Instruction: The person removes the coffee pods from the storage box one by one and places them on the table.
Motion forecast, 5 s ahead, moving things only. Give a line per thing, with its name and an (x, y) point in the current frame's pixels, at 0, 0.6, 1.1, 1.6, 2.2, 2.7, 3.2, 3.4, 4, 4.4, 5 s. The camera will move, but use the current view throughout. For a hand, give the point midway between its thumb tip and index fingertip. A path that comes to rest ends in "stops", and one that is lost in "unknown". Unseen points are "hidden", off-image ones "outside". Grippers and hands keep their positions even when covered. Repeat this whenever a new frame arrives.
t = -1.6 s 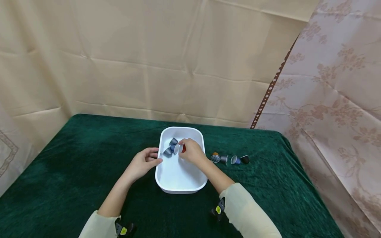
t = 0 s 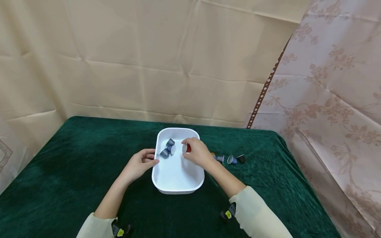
red coffee pod: (187, 148) (192, 148) (198, 149) (201, 150) (205, 153) (208, 155) (212, 157) (212, 159) (213, 163) (214, 164) (214, 168)
right hand: (183, 149) (187, 148) (193, 149) (196, 151) (201, 153) (204, 155) (207, 158) (208, 159) (209, 164) (210, 165) (210, 168)

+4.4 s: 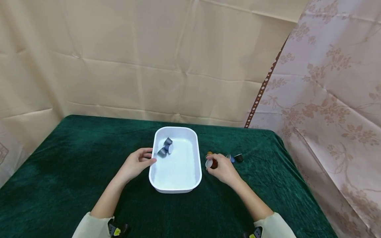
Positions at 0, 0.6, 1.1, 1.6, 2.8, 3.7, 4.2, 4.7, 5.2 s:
right hand: (207, 164) (207, 167) (207, 168) (207, 168) (207, 157) (193, 151) (185, 151) (178, 151) (172, 151)

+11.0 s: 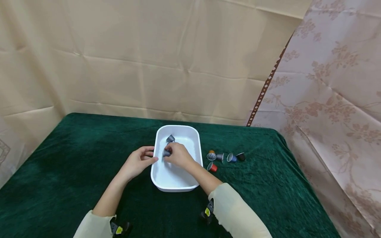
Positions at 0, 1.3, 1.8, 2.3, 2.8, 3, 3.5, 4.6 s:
dark gray coffee pod: (167, 153) (172, 150) (175, 150) (179, 148) (182, 149) (184, 149) (187, 148) (196, 148)
right hand: (165, 154) (172, 151) (176, 151) (179, 150) (182, 150) (183, 150) (186, 149) (196, 148)

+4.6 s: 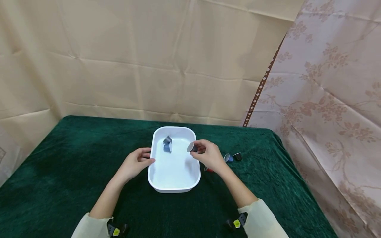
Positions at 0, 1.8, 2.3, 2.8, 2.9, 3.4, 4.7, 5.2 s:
dark gray coffee pod: (193, 148) (209, 153) (216, 154) (219, 158) (219, 158) (221, 162) (220, 165) (219, 166)
right hand: (193, 148) (209, 153) (216, 155) (219, 158) (219, 159) (221, 162) (220, 166) (218, 167)

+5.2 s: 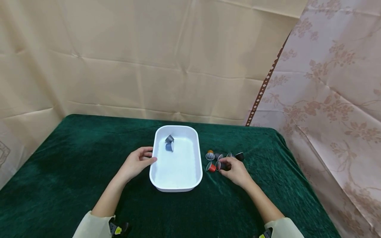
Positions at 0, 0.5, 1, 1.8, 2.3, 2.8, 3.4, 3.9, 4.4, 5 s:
right hand: (220, 167) (221, 166) (223, 160) (210, 151) (199, 148) (189, 147) (180, 147) (175, 147) (173, 146) (171, 144)

